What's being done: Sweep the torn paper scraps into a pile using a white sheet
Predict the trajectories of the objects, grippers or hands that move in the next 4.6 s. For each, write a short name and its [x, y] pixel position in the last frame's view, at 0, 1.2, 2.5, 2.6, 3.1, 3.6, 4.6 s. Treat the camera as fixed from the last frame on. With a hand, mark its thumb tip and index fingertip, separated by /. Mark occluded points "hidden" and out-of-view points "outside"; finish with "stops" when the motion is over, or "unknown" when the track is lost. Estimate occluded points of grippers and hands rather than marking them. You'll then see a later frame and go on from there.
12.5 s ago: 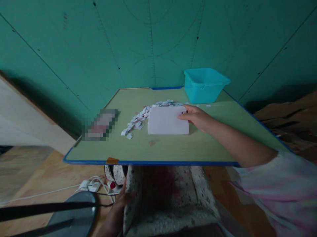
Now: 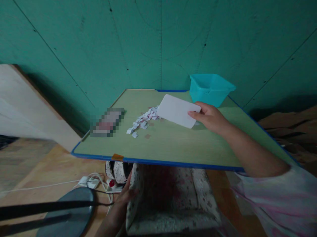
white sheet: [178, 111] [161, 131] [178, 145] [182, 142] [176, 131] [170, 137] [167, 142]
right hand: [189, 114]/[188, 114] [179, 127]/[169, 128] [192, 132]/[185, 137] [194, 129]/[189, 132] [187, 129]/[185, 127] [181, 135]/[180, 133] [178, 139]/[176, 139]

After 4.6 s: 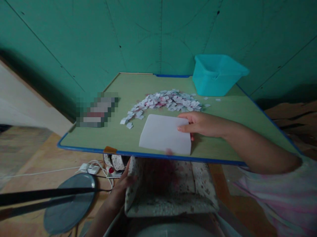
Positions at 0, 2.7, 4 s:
white sheet: [165, 134] [177, 101] [175, 110]
left hand: [137, 176]/[136, 157] [133, 182]/[134, 161] [134, 181]/[135, 158]
right hand: [178, 131]/[176, 130] [190, 102]/[187, 98] [185, 108]/[183, 104]

